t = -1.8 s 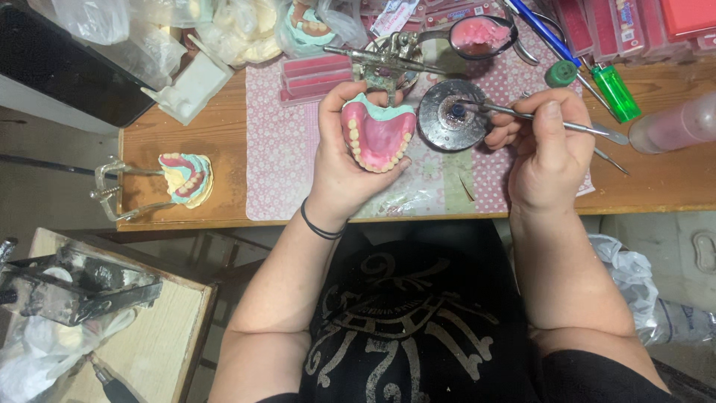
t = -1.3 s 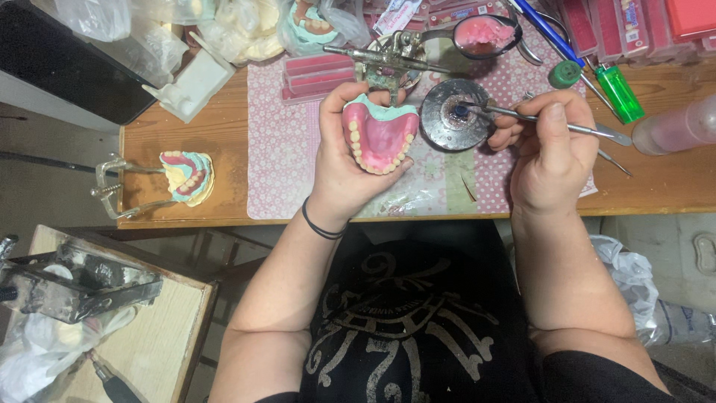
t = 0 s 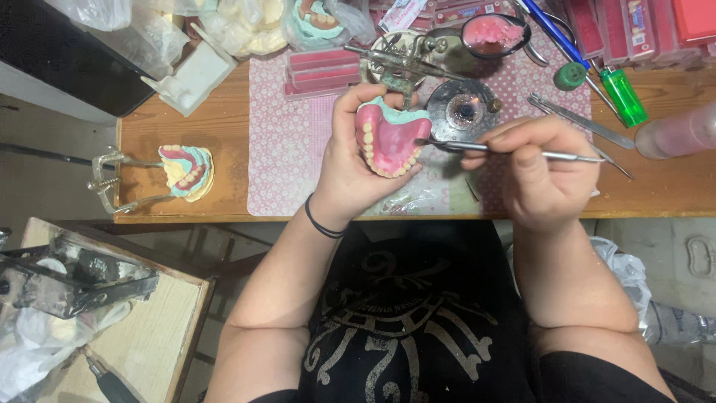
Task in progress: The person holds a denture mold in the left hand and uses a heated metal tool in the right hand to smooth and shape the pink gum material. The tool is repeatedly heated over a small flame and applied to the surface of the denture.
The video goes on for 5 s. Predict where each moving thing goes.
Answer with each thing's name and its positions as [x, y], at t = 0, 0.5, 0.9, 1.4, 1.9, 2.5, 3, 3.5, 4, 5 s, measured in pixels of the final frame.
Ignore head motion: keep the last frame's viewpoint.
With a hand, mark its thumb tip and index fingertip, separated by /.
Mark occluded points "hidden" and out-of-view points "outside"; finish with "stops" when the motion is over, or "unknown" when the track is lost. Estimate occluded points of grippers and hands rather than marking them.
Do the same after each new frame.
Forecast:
upper denture mold on metal articulator: [393, 137] [393, 136] [395, 135] [401, 143] [402, 145] [397, 143] [377, 138] stops
metal wax spatula: [510, 151] [503, 164] [504, 158] [508, 136] [512, 138] [509, 138] [570, 68] [561, 75] [484, 140] [491, 166]
left hand: [424, 164]/[382, 91] [424, 160]/[382, 92] [424, 162]/[385, 93] [430, 176]/[402, 100] [428, 182]/[399, 100] [420, 184]/[395, 100] [406, 180]/[364, 96] [398, 183]/[368, 100] [405, 190]/[371, 101] [406, 186]/[370, 98]
right hand: [517, 151]/[496, 142] [508, 169]/[492, 157] [510, 161]/[494, 151] [528, 122]/[506, 131] [541, 121]/[521, 131] [539, 121]/[513, 130] [598, 57]/[576, 61] [607, 68]/[578, 73] [520, 131]/[492, 132] [518, 170]/[489, 166]

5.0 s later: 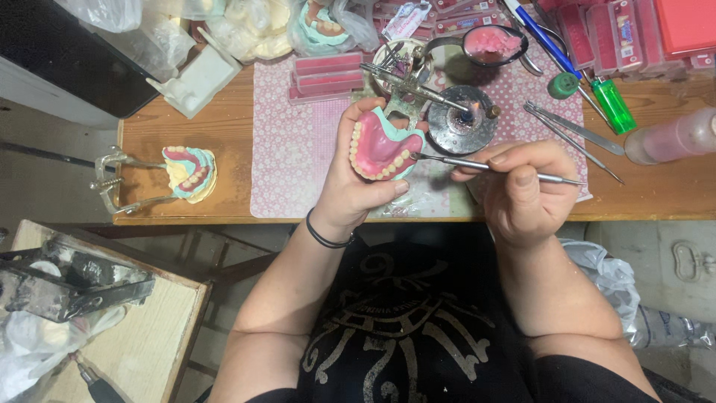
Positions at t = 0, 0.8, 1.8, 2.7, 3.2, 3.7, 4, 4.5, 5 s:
metal wax spatula: [494, 168] [488, 148] [477, 145] [521, 132] [531, 118] [566, 82] [562, 82] [546, 116] [498, 152]
right hand: [520, 171]/[492, 168] [526, 138]/[499, 140] [513, 142]/[487, 141] [563, 128]/[526, 127] [561, 106]/[537, 112] [589, 71]/[568, 72] [582, 73]/[563, 71] [580, 105]/[551, 113] [528, 148]/[500, 146]

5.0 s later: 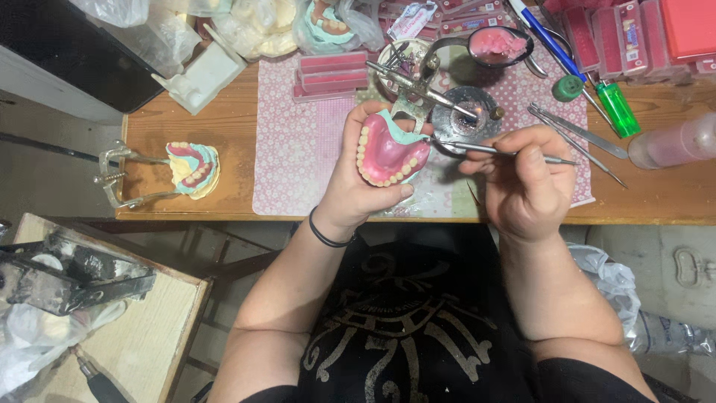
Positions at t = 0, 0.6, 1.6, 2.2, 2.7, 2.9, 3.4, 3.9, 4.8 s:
metal wax spatula: [501, 152] [496, 167] [477, 154] [483, 152] [511, 165] [511, 167] [504, 149] [484, 151] [543, 120]
left hand: [415, 191]/[381, 108] [413, 189]/[378, 105] [409, 198]/[383, 110] [413, 200]/[387, 111] [419, 190]/[392, 118] [422, 187]/[396, 119] [420, 191]/[390, 113] stops
right hand: [532, 149]/[504, 147] [525, 164]/[497, 163] [511, 145]/[485, 147] [521, 147]/[493, 144] [523, 162]/[504, 157] [519, 167]/[502, 162] [541, 143]/[513, 145] [521, 137]/[494, 142] [562, 107]/[541, 114]

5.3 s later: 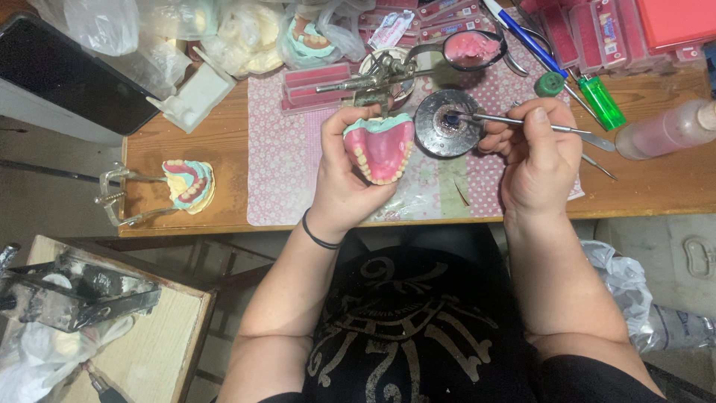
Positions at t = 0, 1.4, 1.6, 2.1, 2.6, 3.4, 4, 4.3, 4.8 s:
upper denture mold on metal articulator: [378, 147] [386, 159] [385, 159] [387, 157] [388, 157] [386, 156] [387, 155] [388, 154] [376, 142]
metal wax spatula: [521, 122] [488, 156] [488, 152] [482, 159] [475, 169] [483, 169] [472, 165] [488, 150] [545, 79]
left hand: [400, 168]/[364, 113] [391, 185]/[372, 125] [392, 184]/[372, 123] [390, 183]/[373, 120] [388, 184]/[377, 120] [390, 184]/[373, 119] [391, 184]/[373, 118] [393, 179]/[375, 120] [399, 175]/[362, 109]
right hand: [533, 110]/[520, 116] [503, 152]/[478, 151] [506, 150]/[482, 149] [489, 163]/[468, 160] [479, 171]/[457, 168] [492, 172]/[472, 169] [476, 169]/[463, 161] [490, 151]/[478, 146] [565, 67]/[549, 70]

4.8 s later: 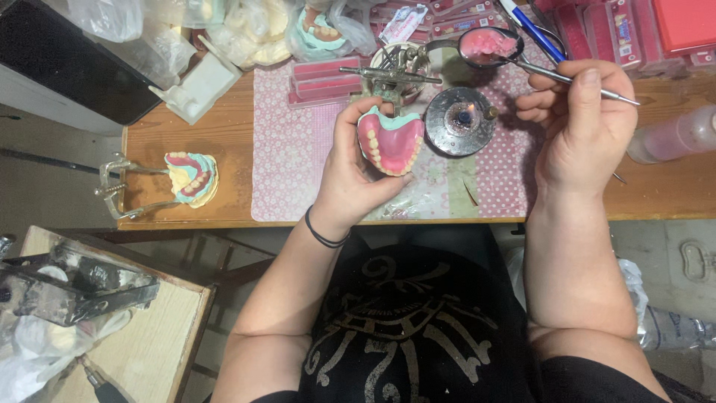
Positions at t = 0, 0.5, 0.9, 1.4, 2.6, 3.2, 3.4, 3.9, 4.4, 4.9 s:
upper denture mold on metal articulator: [390, 139] [391, 141] [396, 144] [399, 147] [380, 135] [372, 129] [355, 122] [382, 133] [394, 140] [399, 143]
metal wax spatula: [566, 79] [551, 82] [482, 145] [479, 147] [517, 142] [550, 97] stops
left hand: [412, 174]/[377, 104] [405, 171]/[379, 105] [405, 174]/[385, 107] [402, 180]/[387, 106] [400, 164]/[363, 98] [400, 160]/[352, 104] [386, 152]/[331, 103] [406, 164]/[367, 105] [410, 166]/[382, 107] [400, 171]/[386, 110]
right hand: [588, 68]/[570, 70] [586, 75]/[560, 75] [498, 140]/[482, 141] [490, 149]/[475, 146] [535, 112]/[514, 138] [570, 83]/[542, 87] [566, 86]/[537, 89] [566, 88]/[543, 89] [567, 91]/[546, 90] [560, 93]/[546, 91]

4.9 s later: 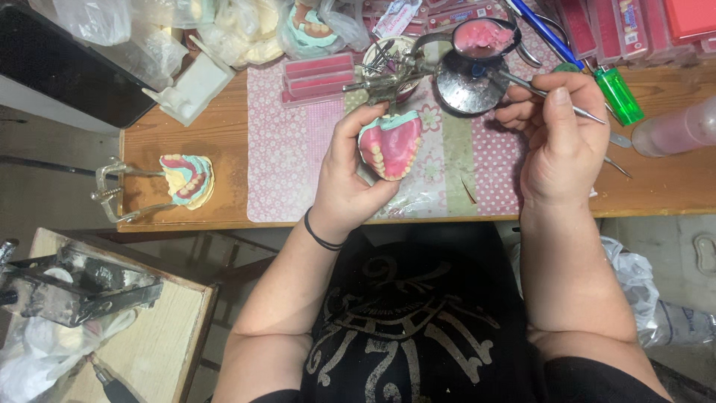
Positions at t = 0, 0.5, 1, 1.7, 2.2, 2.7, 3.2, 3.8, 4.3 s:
metal wax spatula: [544, 94] [545, 95] [575, 78] [560, 80] [566, 82] [554, 80] [550, 78] [479, 133] [476, 138]
right hand: [556, 88]/[543, 86] [557, 87]/[541, 85] [597, 71]/[576, 68] [582, 73]/[562, 71] [590, 73]/[570, 72] [573, 72]/[555, 69] [580, 72]/[552, 71] [494, 136]/[478, 131] [490, 146]/[470, 137]

